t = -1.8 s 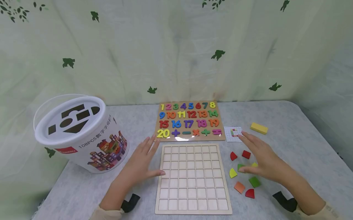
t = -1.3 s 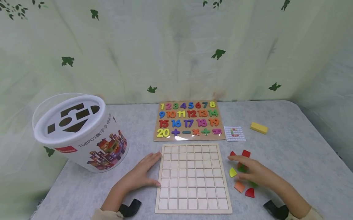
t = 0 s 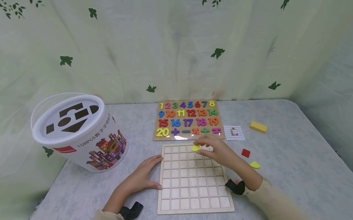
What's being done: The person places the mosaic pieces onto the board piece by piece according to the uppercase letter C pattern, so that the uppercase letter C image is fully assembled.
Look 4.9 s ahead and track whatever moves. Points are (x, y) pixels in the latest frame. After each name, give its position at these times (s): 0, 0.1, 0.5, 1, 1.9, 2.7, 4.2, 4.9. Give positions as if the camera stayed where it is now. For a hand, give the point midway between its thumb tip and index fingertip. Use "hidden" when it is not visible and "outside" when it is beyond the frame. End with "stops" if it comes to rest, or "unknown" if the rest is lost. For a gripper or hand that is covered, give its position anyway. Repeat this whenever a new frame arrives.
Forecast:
yellow quarter-circle tile: (196, 148) (190, 146) (184, 153) (184, 156) stops
red square tile: (246, 153) (246, 153) (246, 153) (246, 153) (246, 153) (246, 153) (199, 140) (193, 154)
right hand: (190, 149) (185, 147) (179, 153) (178, 155) (188, 146) (237, 150) (194, 141) (186, 155)

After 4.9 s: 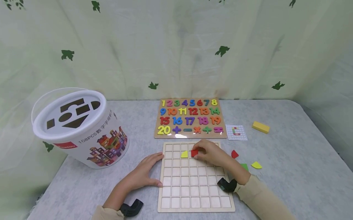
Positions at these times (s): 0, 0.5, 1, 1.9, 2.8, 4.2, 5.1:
yellow quarter-circle tile: (256, 165) (256, 165) (256, 165) (256, 165) (255, 163) (228, 144) (200, 153)
right hand: (188, 154) (187, 154) (192, 148) (243, 158) (246, 165) (221, 145) (193, 154)

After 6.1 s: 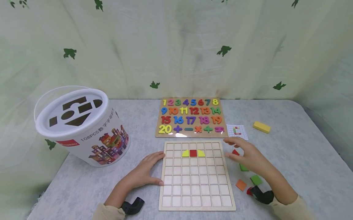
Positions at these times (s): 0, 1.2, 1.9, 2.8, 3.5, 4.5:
green square tile: (256, 180) (253, 176) (219, 151) (190, 161) (186, 161) (186, 161)
right hand: (219, 148) (247, 178) (213, 152) (184, 162) (181, 161) (203, 152)

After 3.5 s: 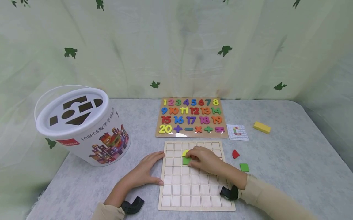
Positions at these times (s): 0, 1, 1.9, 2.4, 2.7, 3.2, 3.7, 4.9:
green square tile: (244, 167) hidden (244, 167) (242, 161) (229, 156) (196, 155) (187, 168) (186, 170)
right hand: (181, 161) (203, 152) (238, 167) (236, 162) (224, 157) (190, 156) (181, 169) (193, 159)

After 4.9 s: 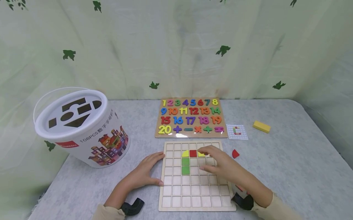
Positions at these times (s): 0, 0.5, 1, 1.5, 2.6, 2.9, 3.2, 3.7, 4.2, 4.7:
red quarter-circle tile: (235, 154) (235, 154) (234, 153) (228, 153) (187, 179) stops
right hand: (193, 159) (224, 153) (229, 155) (224, 155) (181, 181) (180, 180) (181, 180) (192, 177) (226, 179) (233, 184)

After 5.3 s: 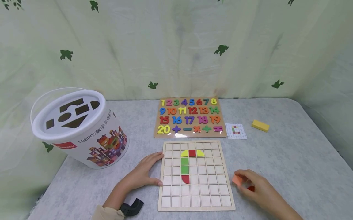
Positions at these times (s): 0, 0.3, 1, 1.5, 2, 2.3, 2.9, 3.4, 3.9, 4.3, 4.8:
orange square tile: (237, 180) (223, 176) (197, 179) stops
red quarter-circle tile: (251, 189) (251, 189) (251, 189) (251, 189) (251, 189) (251, 190) (251, 192) (246, 186) (242, 184) (240, 184) (234, 181)
right hand: (230, 180) (217, 176) (190, 180) (188, 180) (196, 177) (218, 179) (242, 195) (236, 187) (234, 184) (233, 186) (227, 182)

